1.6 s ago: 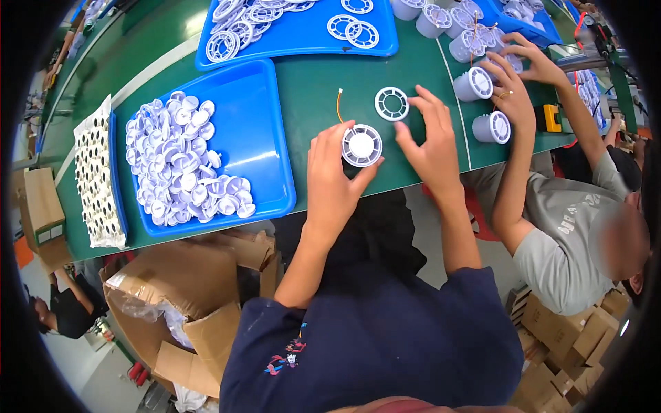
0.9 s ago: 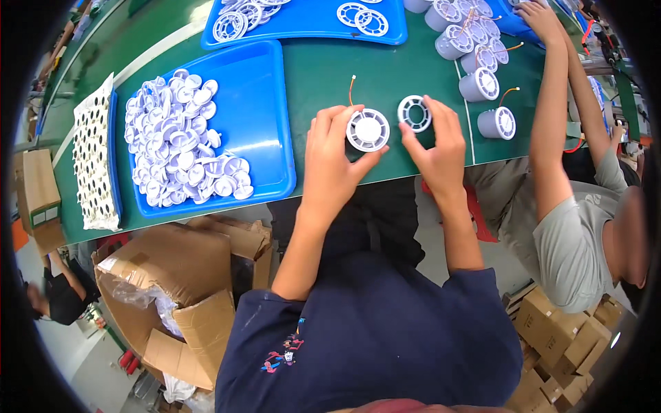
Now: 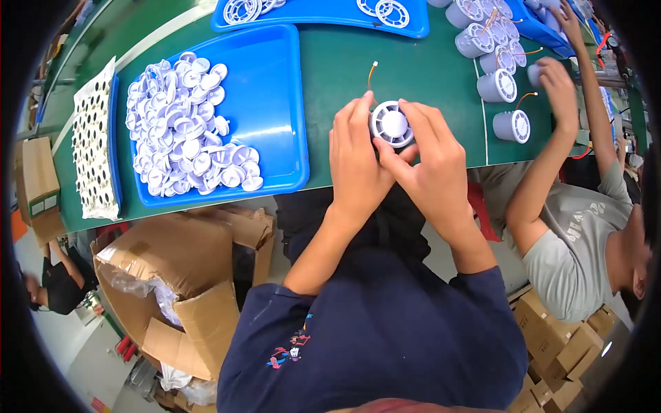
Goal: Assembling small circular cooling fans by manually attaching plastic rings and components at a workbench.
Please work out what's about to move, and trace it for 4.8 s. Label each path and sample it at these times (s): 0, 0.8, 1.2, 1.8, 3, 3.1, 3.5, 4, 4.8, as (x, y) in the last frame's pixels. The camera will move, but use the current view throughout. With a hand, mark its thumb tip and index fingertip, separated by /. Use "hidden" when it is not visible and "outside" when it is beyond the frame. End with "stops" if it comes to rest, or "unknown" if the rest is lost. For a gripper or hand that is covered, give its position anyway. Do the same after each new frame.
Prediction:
white cylindrical fan housing with wire: (391, 125) (479, 127) (486, 123) stops
white cylindrical fan housing with wire: (474, 40) (474, 40) (467, 37) (380, 105) (378, 119) (383, 119) (381, 117) (387, 115) (373, 115)
white slotted plastic ring: (393, 123) (482, 126) (492, 123) stops
small white round plastic cap: hidden hidden hidden hidden hidden hidden (390, 118) (399, 115) (372, 114)
left hand: (409, 140)/(381, 100) (479, 140)/(468, 101) (485, 149)/(463, 89) (389, 121)/(365, 80) (389, 138)/(376, 102) (389, 137)/(376, 100) (393, 136)/(371, 91) (393, 132)/(378, 92) (382, 131)/(360, 95)
right hand: (384, 143)/(403, 104) (464, 147)/(494, 132) (465, 45)/(475, 34) (382, 110)/(393, 98) (238, 69)/(235, 58) (240, 59)/(241, 49) (400, 109)/(391, 97) (401, 129)/(401, 105) (385, 24)/(398, 22)

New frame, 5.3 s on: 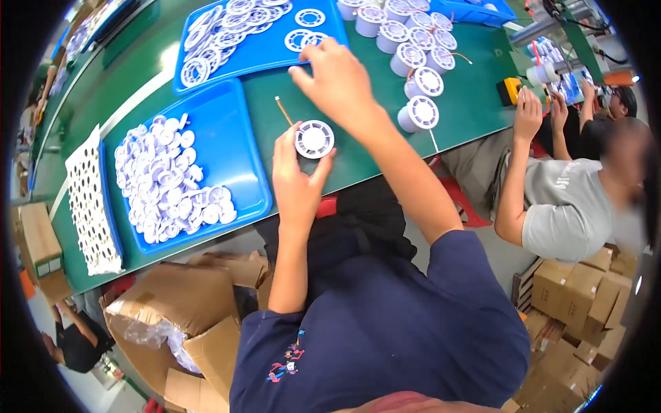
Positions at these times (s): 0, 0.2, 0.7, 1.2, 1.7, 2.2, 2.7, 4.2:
white cylindrical fan housing with wire: (314, 140) (317, 137) (318, 139) (318, 141) (324, 141) (323, 143) (324, 143) (485, 97)
white slotted plastic ring: (315, 42) (322, 42) (319, 43) (342, 100) (342, 116) (320, 140) (324, 141) (488, 96)
left hand: (330, 151)/(301, 124) (333, 149)/(304, 120) (333, 151)/(302, 123) (334, 152)/(304, 123) (338, 155)/(306, 124) (339, 157)/(305, 132) (338, 156)/(306, 133) (468, 130)/(478, 81)
right hand: (296, 66)/(310, 54) (313, 56)/(324, 47) (315, 42)/(334, 37) (350, 98)/(358, 96) (351, 132)/(350, 99) (322, 156)/(333, 113) (311, 162)/(333, 127) (469, 94)/(483, 84)

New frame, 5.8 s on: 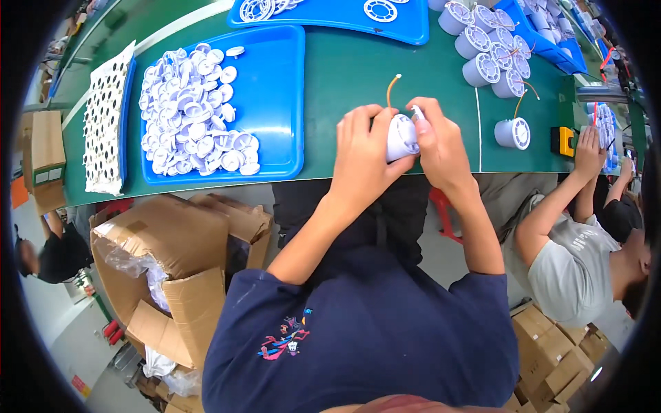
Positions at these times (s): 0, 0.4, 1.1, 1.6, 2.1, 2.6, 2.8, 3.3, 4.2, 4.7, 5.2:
white cylindrical fan housing with wire: (401, 137) (376, 128) (381, 144) (379, 145) (376, 137) (379, 141) (376, 145) (375, 140) (378, 131) (378, 130) (380, 136)
white slotted plastic ring: (419, 118) (415, 99) (420, 103) stops
small white round plastic cap: hidden (378, 130) (413, 80) hidden hidden hidden hidden hidden hidden hidden hidden
small white round plastic cap: (234, 52) (234, 52) (234, 52) (234, 52) (234, 52) (234, 52) (234, 52) (248, 53) (396, 129) (399, 128) (389, 138)
left hand: (406, 154)/(395, 114) (395, 151)/(357, 96) (389, 151)/(370, 111) (388, 151)/(370, 111) (387, 157)/(374, 113) (393, 162)/(374, 114) (395, 160)/(379, 117) (398, 153)/(377, 110) (403, 153)/(390, 109) (403, 155)/(391, 109) (399, 160)/(380, 115)
right hand: (415, 120)/(413, 108) (405, 110)/(421, 83) (403, 88)/(422, 55) unknown

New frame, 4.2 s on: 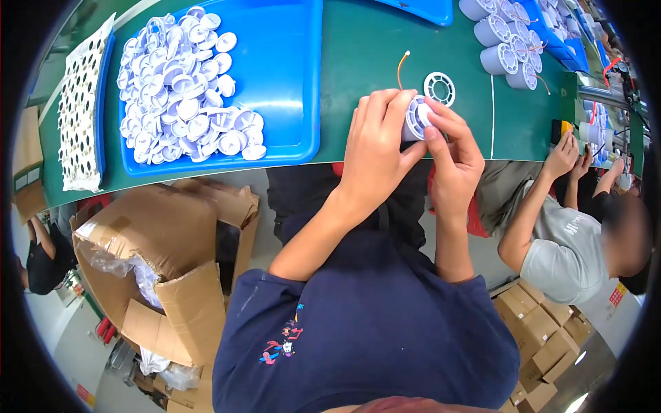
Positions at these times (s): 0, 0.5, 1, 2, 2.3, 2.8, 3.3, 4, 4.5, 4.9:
white cylindrical fan housing with wire: (416, 119) (416, 117) (416, 124) (417, 124) (420, 124) (430, 122) (546, 133) (547, 133) (547, 133) hidden
white cylindrical fan housing with wire: (499, 59) (499, 59) (499, 59) (499, 59) (499, 59) (499, 59) (499, 59) (478, 73) (465, 88) (389, 104)
white cylindrical fan housing with wire: hidden hidden hidden hidden hidden hidden (508, 53) (508, 53) (490, 66) (475, 54)
white slotted plastic ring: (439, 89) (439, 89) (441, 88) (414, 123) (417, 123) (422, 121) (542, 132) (549, 134) (549, 134) hidden
small white round plastic cap: (424, 115) (427, 114) (413, 123) (412, 124) (413, 125) (414, 122) (531, 130) (535, 130) hidden hidden
left hand: (420, 139)/(413, 92) (419, 140)/(413, 92) (414, 145)/(401, 98) (407, 140)/(394, 96) (410, 143)/(395, 95) (417, 141)/(399, 95) (516, 145)/(524, 111) (449, 124)/(441, 62) (463, 112)/(466, 66) (403, 119)/(385, 73)
right hand: (426, 129)/(427, 115) (428, 129)/(428, 115) (434, 104)/(450, 78) (398, 141)/(422, 106) (398, 145)/(422, 105) (395, 143)/(418, 98) (518, 131)/(532, 120) (475, 91)/(485, 81) (489, 73)/(500, 56) (471, 69)/(487, 43)

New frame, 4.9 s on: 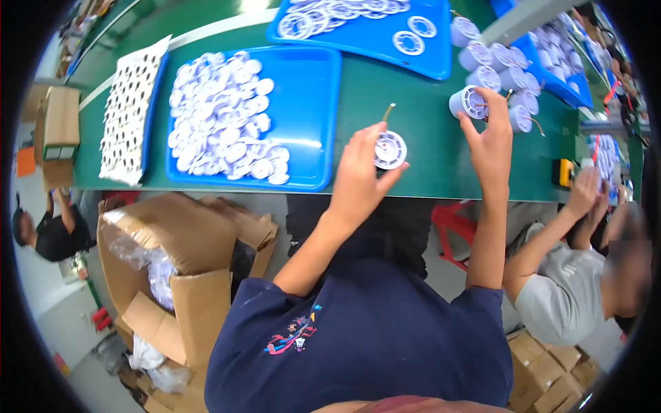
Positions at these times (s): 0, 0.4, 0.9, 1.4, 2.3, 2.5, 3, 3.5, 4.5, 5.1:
white cylindrical fan housing with wire: (388, 150) (391, 151) (393, 153) (397, 152) (387, 159) (388, 157) (386, 158) (397, 157) (509, 165) hidden
white cylindrical fan housing with wire: (468, 102) (460, 105) (460, 105) (460, 105) (460, 105) (460, 105) (460, 105) (460, 105) (417, 130) (401, 140)
white slotted plastic ring: (408, 42) (408, 42) (408, 42) (408, 42) (431, 129) (423, 147) (387, 157) (397, 156) (514, 165) hidden
small white round plastic cap: hidden hidden (384, 134) (398, 147) (386, 157) (388, 156) (387, 157) (397, 157) (514, 165) hidden
left hand: (401, 163)/(385, 123) (404, 170)/(389, 128) (402, 171)/(388, 132) (406, 171)/(392, 133) (399, 176)/(380, 139) (399, 175)/(380, 137) (386, 176)/(377, 137) (411, 173)/(390, 133) (419, 148)/(423, 109) (406, 158)/(397, 117)
right hand: (462, 116)/(476, 91) (316, 133)/(315, 119) (396, 149)/(394, 134) (407, 165)/(410, 150) (440, 115)/(440, 110) (429, 151)/(440, 129) (379, 176)/(396, 136) (384, 174)/(402, 134) (431, 115)/(429, 108) (380, 79)/(388, 76)

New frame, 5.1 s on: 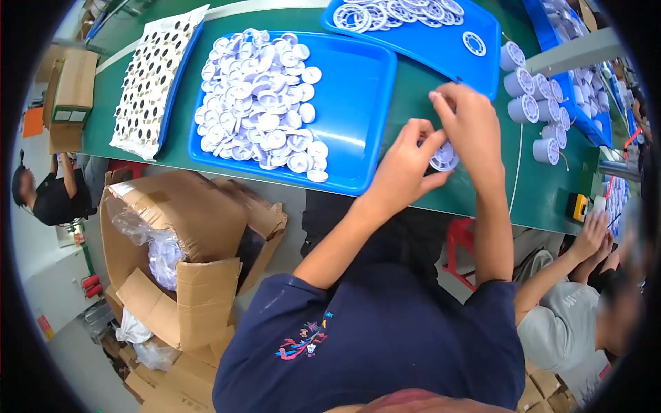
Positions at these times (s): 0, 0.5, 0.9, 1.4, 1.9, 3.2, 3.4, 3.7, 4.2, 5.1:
white cylindrical fan housing with wire: (444, 155) (451, 165) (450, 161) (451, 159) (449, 157) (437, 161) (431, 160) (438, 161) (438, 159) (525, 192)
white slotted plastic ring: (474, 43) (474, 43) hidden hidden hidden (481, 143) (468, 157) (446, 160) (445, 160) (535, 194)
small white round plastic cap: hidden (359, 57) (458, 153) (462, 157) (456, 154) (439, 161) (433, 160) (440, 159) (440, 158) (527, 192)
left hand: (446, 174)/(448, 132) (447, 180)/(446, 136) (445, 180)/(449, 138) (447, 176)/(448, 137) (449, 176)/(446, 135) (439, 180)/(437, 136) (432, 178)/(432, 133) (429, 176)/(431, 130) (441, 180)/(431, 130) (513, 204)/(532, 175)
right hand: (437, 91)/(444, 89) (368, 69)/(367, 55) (459, 157)/(460, 142) (457, 168)/(462, 152) (453, 166)/(457, 153) (468, 157)/(483, 139) (452, 174)/(474, 138) (430, 180)/(449, 142) (430, 179)/(446, 141) (518, 196)/(535, 184)

